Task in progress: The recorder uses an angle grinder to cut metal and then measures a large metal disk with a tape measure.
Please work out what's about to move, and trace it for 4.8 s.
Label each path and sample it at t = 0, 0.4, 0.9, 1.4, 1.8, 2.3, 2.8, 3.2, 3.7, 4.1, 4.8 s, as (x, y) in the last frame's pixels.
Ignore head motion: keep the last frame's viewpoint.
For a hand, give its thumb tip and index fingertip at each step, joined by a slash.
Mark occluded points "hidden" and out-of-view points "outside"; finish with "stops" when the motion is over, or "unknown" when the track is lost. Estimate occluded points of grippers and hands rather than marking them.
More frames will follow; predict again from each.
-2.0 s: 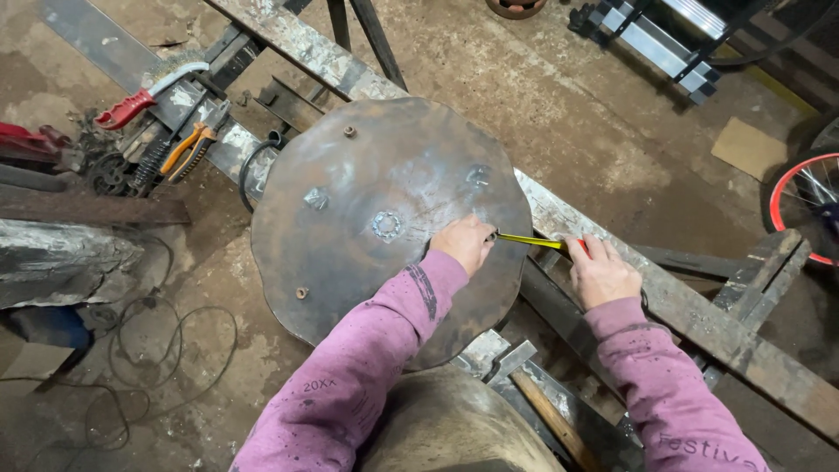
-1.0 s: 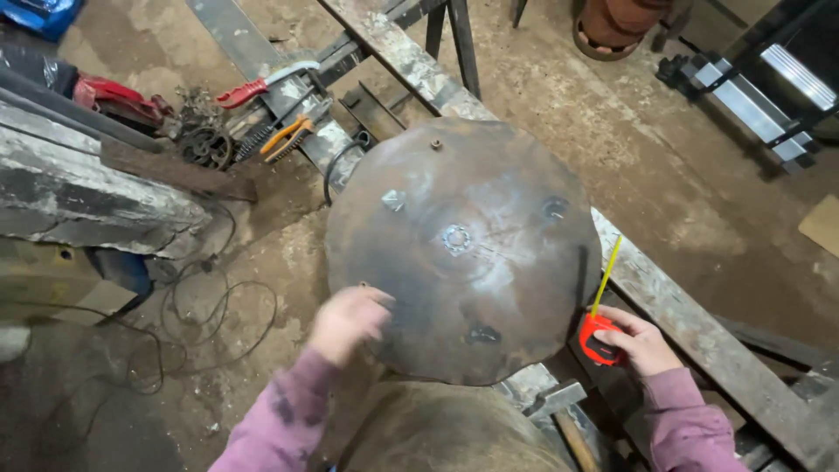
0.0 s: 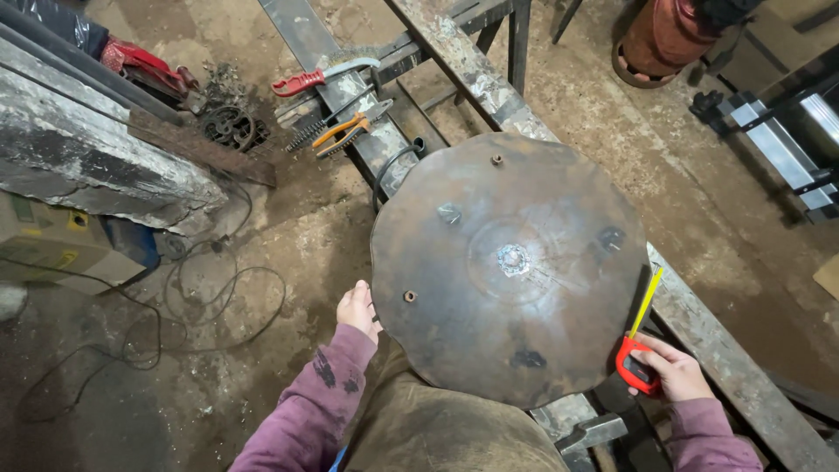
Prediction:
red tape measure with yellow blade: (637, 364) (637, 365) (636, 372) (644, 379) (729, 384) (709, 338) (692, 328) (702, 336) (704, 336) (684, 334) (684, 378)
small steel nut: hidden hidden hidden hidden hidden (603, 286) (603, 282) (606, 283) (608, 282) (607, 281) (618, 297)
left hand: (361, 283)/(370, 284) (361, 281)/(370, 281) (365, 278)/(374, 278) (367, 269)/(374, 271) (495, 288)/(494, 274) (598, 294)/(597, 284) (599, 292)/(600, 281) (602, 293)/(606, 280) (602, 292)/(607, 279) (602, 290)/(604, 280) (618, 310)/(616, 297)
right hand: (640, 351)/(633, 336) (640, 353)/(632, 337) (641, 360)/(633, 345) (653, 368)/(644, 351) (713, 389)/(728, 361) (706, 353)/(709, 330) (689, 344)/(690, 321) (692, 340)/(692, 323) (691, 340)/(691, 321) (682, 344)/(682, 327) (675, 380)/(694, 361)

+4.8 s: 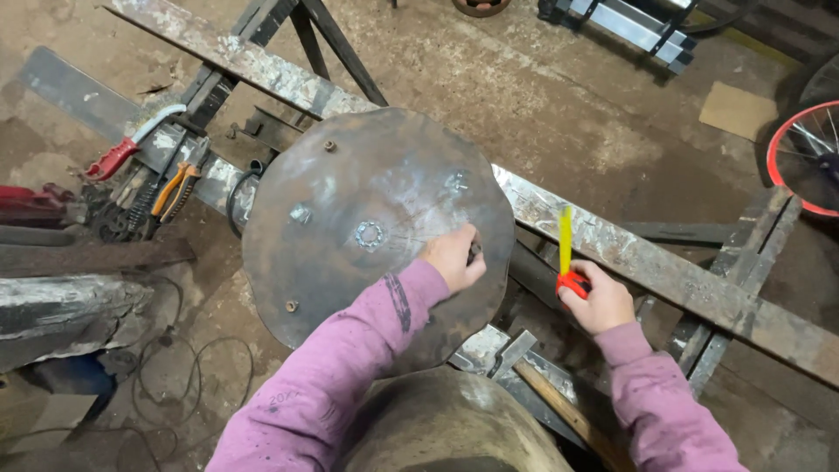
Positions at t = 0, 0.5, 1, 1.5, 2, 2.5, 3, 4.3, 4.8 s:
red tape measure with yellow blade: (572, 285) (529, 284) (525, 279) (535, 308) (572, 311) (563, 272) (550, 258) (559, 258) (557, 259)
small steel nut: (475, 245) (386, 311) (314, 365) (310, 360) (379, 309) (456, 251) (463, 245) stops
left hand: (479, 257)/(474, 246) (476, 338)/(473, 336) (309, 369)/(320, 371) (304, 357)/(316, 360) (331, 356)/(336, 351) (458, 264)/(464, 253) (464, 258)/(464, 246) stops
right hand: (565, 290)/(574, 265) (530, 273)/(517, 260) (523, 265)/(513, 260) (533, 290)/(525, 282) (560, 318)/(561, 294) (564, 285)/(560, 266) (552, 269)/(545, 252) stops

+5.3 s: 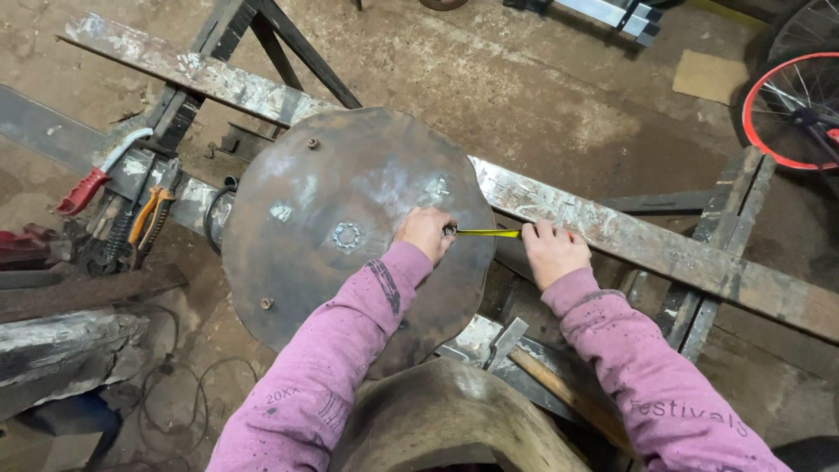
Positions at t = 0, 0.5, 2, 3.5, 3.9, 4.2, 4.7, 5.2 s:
red tape measure with yellow blade: (539, 236) (562, 245) (220, 389) (242, 360) (245, 356) (248, 353) (250, 352) (202, 365)
left hand: (451, 239)/(454, 225) (452, 241)/(453, 224) (231, 391)/(222, 367) (251, 362)/(241, 341) (254, 357)/(246, 338) (256, 355)/(249, 335) (258, 354)/(251, 334) (214, 362)/(203, 342)
right hand: (537, 243)/(533, 229) (561, 254)/(555, 234) (290, 316)/(283, 291) (296, 305)/(289, 290) (295, 304)/(288, 288) (296, 303)/(289, 287) (298, 303)/(291, 287) (299, 305)/(287, 281)

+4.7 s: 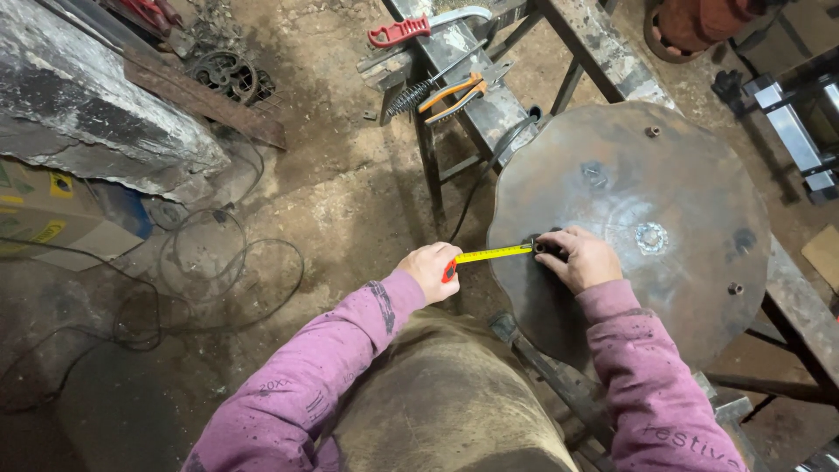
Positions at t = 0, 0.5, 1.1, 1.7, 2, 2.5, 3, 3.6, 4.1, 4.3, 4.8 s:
red tape measure with yellow blade: (447, 270) (414, 257) (485, 113) (591, 61) (612, 69) (620, 84) (620, 98) stops
small steel nut: (653, 131) (653, 131) (653, 131) (653, 131) (653, 131) (649, 135) (646, 138) (643, 142) (641, 146) (640, 147) (637, 153)
left hand: (454, 276)/(458, 254) (426, 261)/(426, 236) (492, 116)/(510, 90) (576, 69)/(600, 68) (600, 71)/(624, 77) (620, 86)/(625, 96) (614, 91)/(617, 101) stops
right hand: (539, 258)/(540, 239) (545, 261)/(548, 233) (615, 221)/(633, 208) (625, 169)/(648, 167) (629, 155)/(655, 152) (634, 149)/(649, 153) stops

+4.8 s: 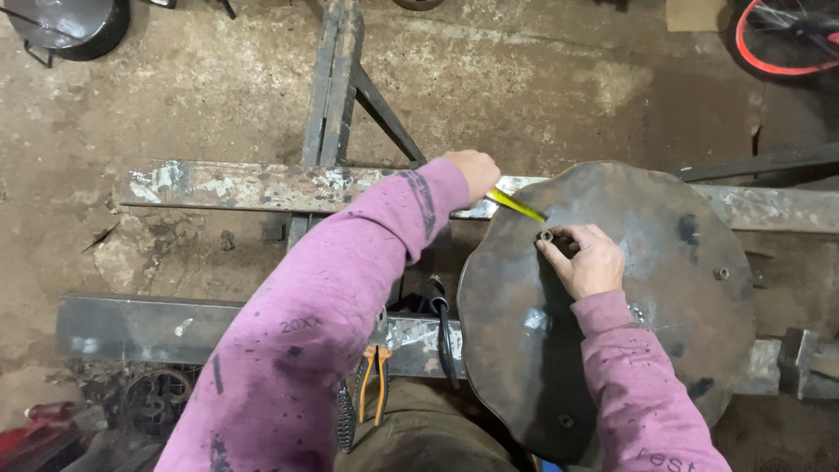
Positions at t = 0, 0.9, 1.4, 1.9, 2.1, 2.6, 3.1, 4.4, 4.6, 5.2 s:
red tape measure with yellow blade: (482, 189) (380, 212) (431, 317) (410, 262) (438, 244) (483, 232) (496, 230) (491, 324) (495, 400) (554, 447)
left hand: (473, 186)/(479, 188) (387, 223)/(396, 204) (431, 323)/(449, 285) (415, 272)/(422, 248) (444, 255)/(449, 231) (484, 249)/(489, 228) (497, 240)/(501, 225) (501, 329)/(501, 306) (508, 400)/(505, 376) (562, 450)/(552, 440)
right hand: (540, 244)/(554, 232) (553, 252)/(581, 229) (601, 317)/(603, 307) (716, 338)/(741, 318) (706, 335)/(735, 314) (714, 335)/(748, 282) (709, 334)/(736, 278) (710, 332)/(735, 277) (707, 327)/(732, 273) (703, 323)/(729, 268)

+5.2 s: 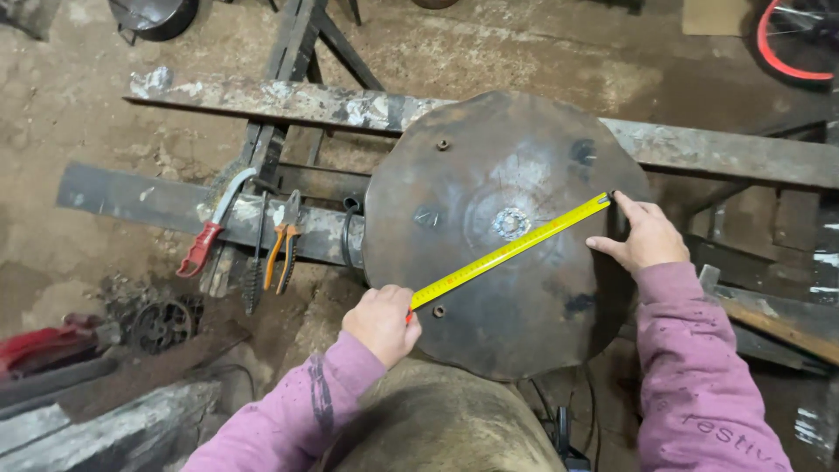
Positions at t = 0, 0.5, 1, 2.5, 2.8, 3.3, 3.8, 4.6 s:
red tape measure with yellow blade: (406, 313) (413, 326) (357, 315) (408, 366) (418, 355) (431, 352) (396, 380) (342, 385)
left hand: (414, 317)/(406, 307) (421, 329)/(414, 318) (370, 319)/(364, 300) (416, 362)/(400, 358) (426, 352)/(411, 353) (437, 348)/(422, 350) (406, 374)/(390, 370) (355, 380)/(342, 368)
right hand: (591, 244)/(618, 193) (588, 244)/(617, 192) (589, 246)/(618, 194) (471, 146)/(447, 127) (471, 144)/(447, 127) (470, 141)/(448, 125) (475, 145)/(463, 116) (520, 292)/(527, 287)

